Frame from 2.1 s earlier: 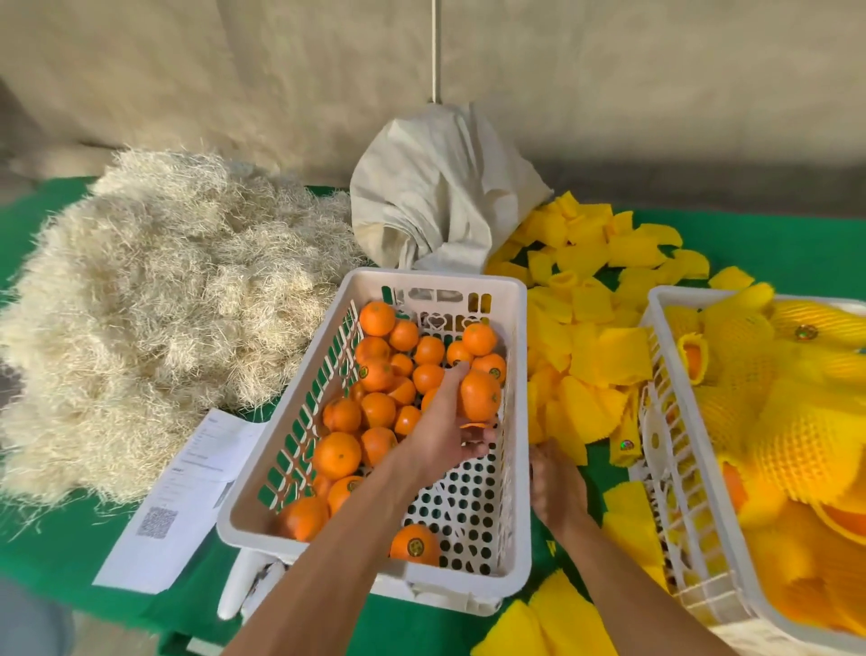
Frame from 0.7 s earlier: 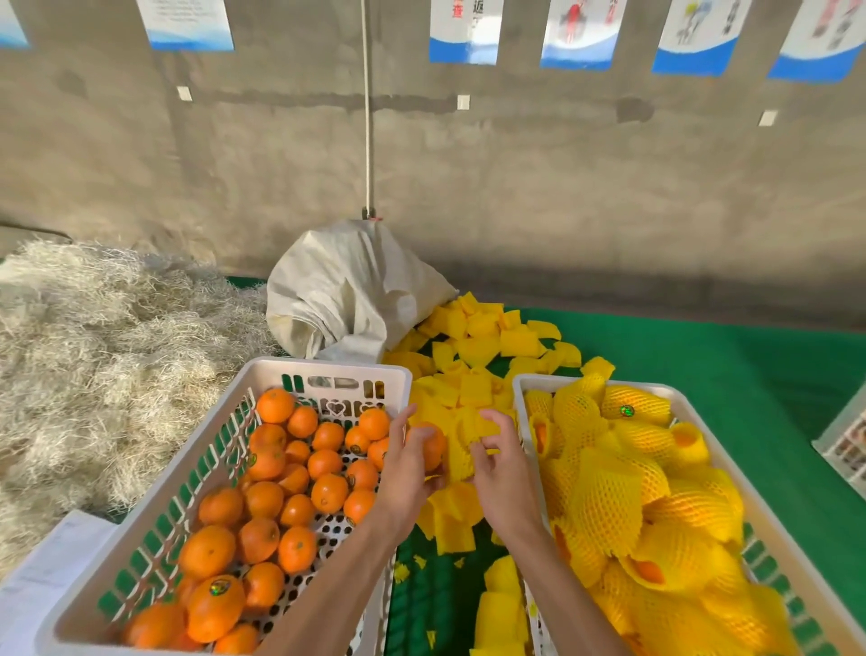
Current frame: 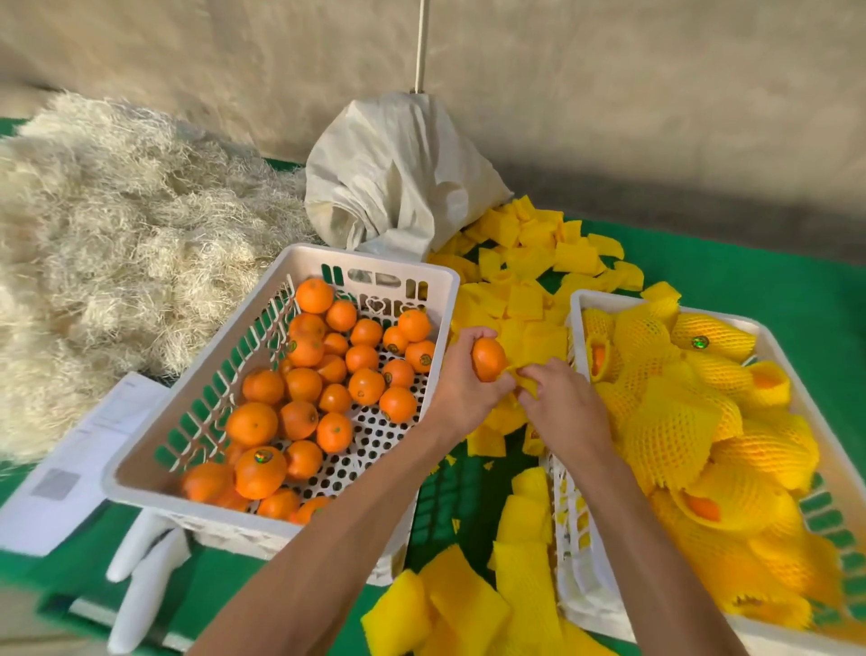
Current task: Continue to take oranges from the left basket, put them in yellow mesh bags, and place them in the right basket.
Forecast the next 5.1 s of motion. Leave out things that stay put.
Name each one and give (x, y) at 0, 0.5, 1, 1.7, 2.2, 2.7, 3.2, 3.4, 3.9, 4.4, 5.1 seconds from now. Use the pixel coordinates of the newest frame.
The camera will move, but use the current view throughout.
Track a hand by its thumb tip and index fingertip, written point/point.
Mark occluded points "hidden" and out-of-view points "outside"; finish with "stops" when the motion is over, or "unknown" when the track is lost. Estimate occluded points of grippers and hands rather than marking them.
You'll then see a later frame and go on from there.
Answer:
orange with sticker: (487, 358) (501, 371) (441, 311) (399, 404) (391, 412) (388, 425) (372, 433) (373, 433) (385, 409) (405, 372) (478, 326)
yellow foam mesh sleeve: (525, 375) (528, 396) (531, 359) (495, 391) (497, 395) (495, 401) (488, 407) (488, 409) (488, 413) (484, 397) (534, 376)
left hand: (514, 377)/(494, 337) (523, 393)/(515, 349) (457, 324)/(454, 285) (410, 433)/(411, 391) (390, 439)/(398, 402) (393, 449)/(405, 409) (352, 460)/(398, 425) (358, 449)/(402, 420) (399, 425)/(391, 399) (407, 331)/(404, 338) (506, 328)/(484, 314)
right hand: (518, 387)/(516, 372) (510, 396)/(497, 389) (534, 392)/(523, 384) (509, 404)/(492, 408) (508, 406)/(501, 409) (511, 413)/(512, 420) (503, 415)/(510, 422) (504, 417)/(515, 424) (505, 425)/(518, 431) (494, 416)/(470, 410) (542, 397)/(528, 369)

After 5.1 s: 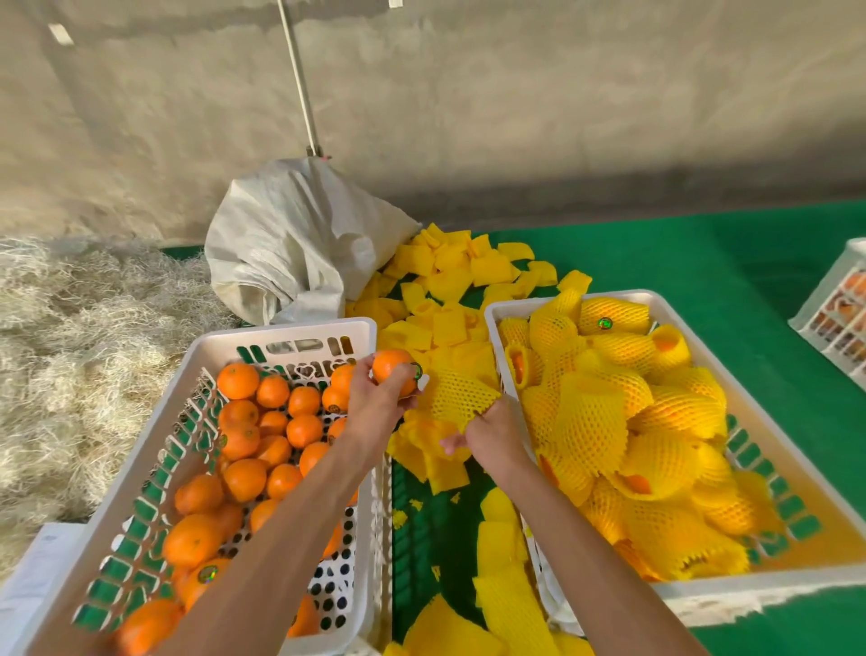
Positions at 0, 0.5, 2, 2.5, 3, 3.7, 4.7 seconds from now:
orange with sticker: (394, 371) (396, 370) (407, 381) (429, 394) (432, 401) (445, 402) (432, 392)
yellow foam mesh sleeve: (461, 402) (445, 402) (444, 406) (461, 398) (456, 403) (457, 403) (427, 394)
left hand: (419, 367)/(399, 356) (410, 365)/(410, 368) (411, 384)/(397, 367) (425, 389)/(429, 381) (425, 385)/(427, 376) (436, 401)/(431, 389) (393, 378)/(405, 384)
right hand: (474, 421)/(455, 397) (433, 404)/(442, 393) (422, 401)/(416, 393) (460, 387)/(435, 391) (459, 390)/(434, 393) (456, 391)/(436, 394) (482, 383)/(478, 392)

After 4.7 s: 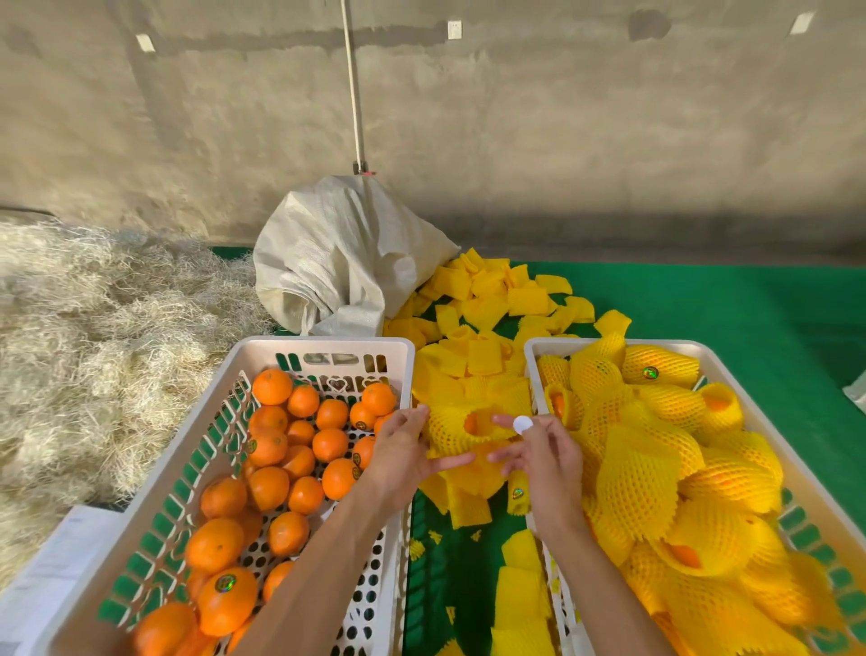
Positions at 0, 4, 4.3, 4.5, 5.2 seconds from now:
orange with sticker: (468, 425) (575, 410) stops
yellow foam mesh sleeve: (463, 426) (580, 409) stops
orange with sticker: hidden hidden (369, 501) (355, 434) (448, 423)
yellow foam mesh sleeve: (521, 552) (517, 555) (521, 560) (494, 580) (483, 449)
right hand: (524, 423)/(518, 431) (461, 604)/(473, 557) (505, 605)/(497, 589) (483, 554)/(481, 518) (476, 425)/(479, 425)

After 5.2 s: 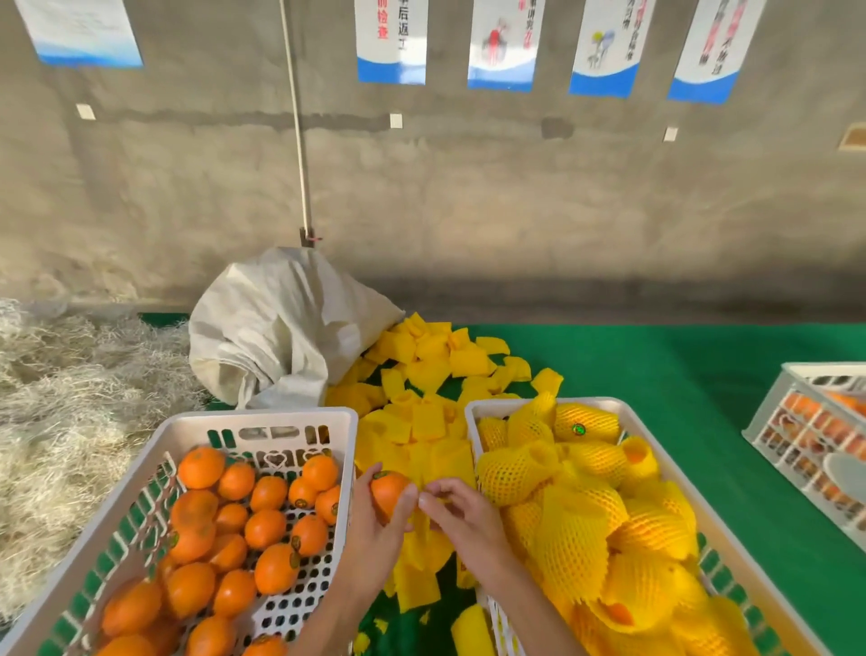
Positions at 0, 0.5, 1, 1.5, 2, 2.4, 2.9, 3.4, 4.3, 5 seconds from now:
orange with sticker: (391, 495) (381, 496) (398, 495) (401, 495) (408, 501) (384, 477) (420, 510) (424, 503) (458, 445) (484, 432)
yellow foam mesh sleeve: (425, 521) (414, 514) (433, 500) (447, 472) (453, 477) (436, 504) (430, 511) (427, 502) (458, 445) (473, 405)
left hand: (414, 488)/(388, 461) (405, 499)/(380, 466) (424, 509)/(403, 464) (422, 512)/(400, 465) (430, 515)/(407, 464) (398, 488)/(361, 453) (402, 481)/(424, 476) (415, 495)/(415, 490) (437, 433)/(439, 430) unknown
right hand: (419, 495)/(421, 495) (435, 512)/(424, 512) (447, 487)/(456, 491) (432, 487)/(413, 485) (457, 491)/(449, 487) (431, 495)/(424, 482) (422, 500)/(420, 488) (456, 498)/(439, 504) (438, 464)/(446, 410) (448, 430)/(456, 408)

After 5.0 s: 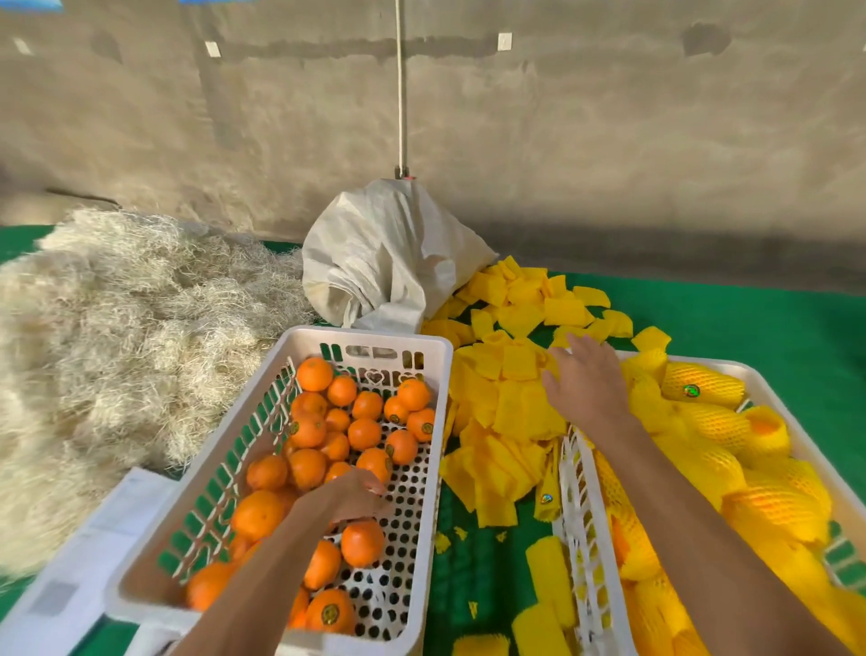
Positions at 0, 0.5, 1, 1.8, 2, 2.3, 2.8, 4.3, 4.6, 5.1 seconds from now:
yellow foam mesh sleeve: (574, 349) (595, 374) stops
orange with sticker: hidden (395, 474) (423, 418) (465, 400) (468, 403) (465, 402) (475, 408) (498, 428) (500, 431) (513, 439)
yellow foam mesh sleeve: hidden (498, 466) (501, 447) (501, 420) (501, 438) (501, 439) (505, 439) (534, 411) (534, 416) (540, 411)
right hand: (545, 370)/(555, 350) (500, 504)/(485, 463) (492, 427)/(491, 430) (517, 418)/(509, 396) (503, 430)/(497, 401) (512, 425)/(499, 423) (507, 424)/(524, 456) (529, 434)/(526, 426) (521, 440)/(510, 432) (536, 438)/(529, 431)

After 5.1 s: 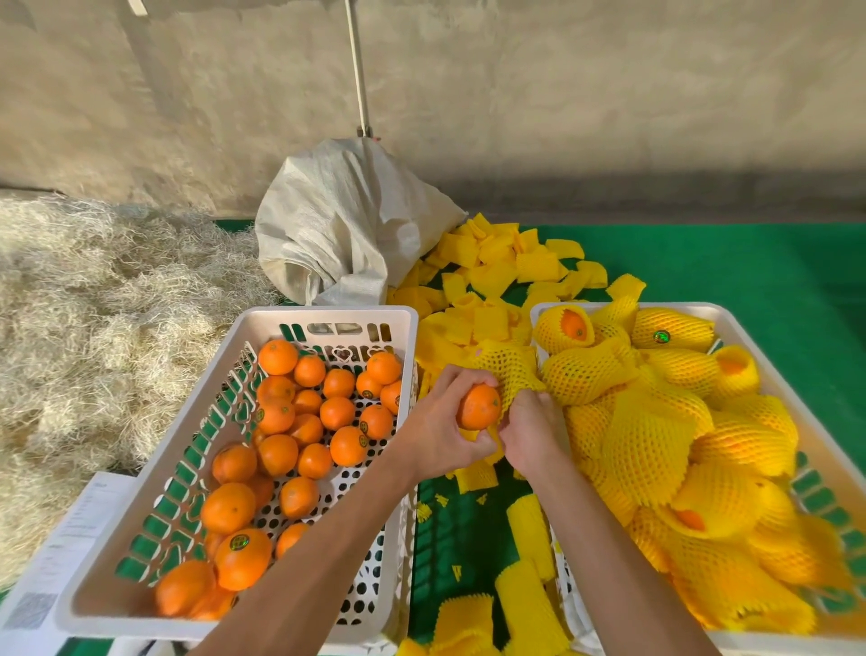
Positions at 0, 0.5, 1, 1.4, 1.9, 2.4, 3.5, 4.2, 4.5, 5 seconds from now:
orange with sticker: (479, 406) (479, 408) (465, 395) (451, 375) (478, 396) (493, 397) (453, 385) (443, 368) (482, 413) (574, 349)
yellow foam mesh sleeve: (507, 373) (524, 375) (521, 381) (495, 404) (502, 404) (501, 396) (447, 395) (446, 377) (482, 413) (574, 349)
left hand: (491, 434)/(497, 381) (491, 438)/(497, 384) (488, 413)/(462, 359) (466, 392)/(439, 346) (481, 397)/(473, 368) (499, 415)/(499, 370) (435, 362)/(452, 371) (409, 342)/(443, 351) (470, 367)/(464, 370) (517, 339)/(532, 355)
right hand: (505, 401)/(499, 394) (520, 407)/(514, 403) (500, 384)/(496, 365) (484, 394)/(495, 374) (479, 371)/(479, 370) (479, 364)/(477, 366) (483, 372)/(456, 372) (514, 374)/(498, 385) (448, 431)/(488, 362) (551, 365)/(602, 329)

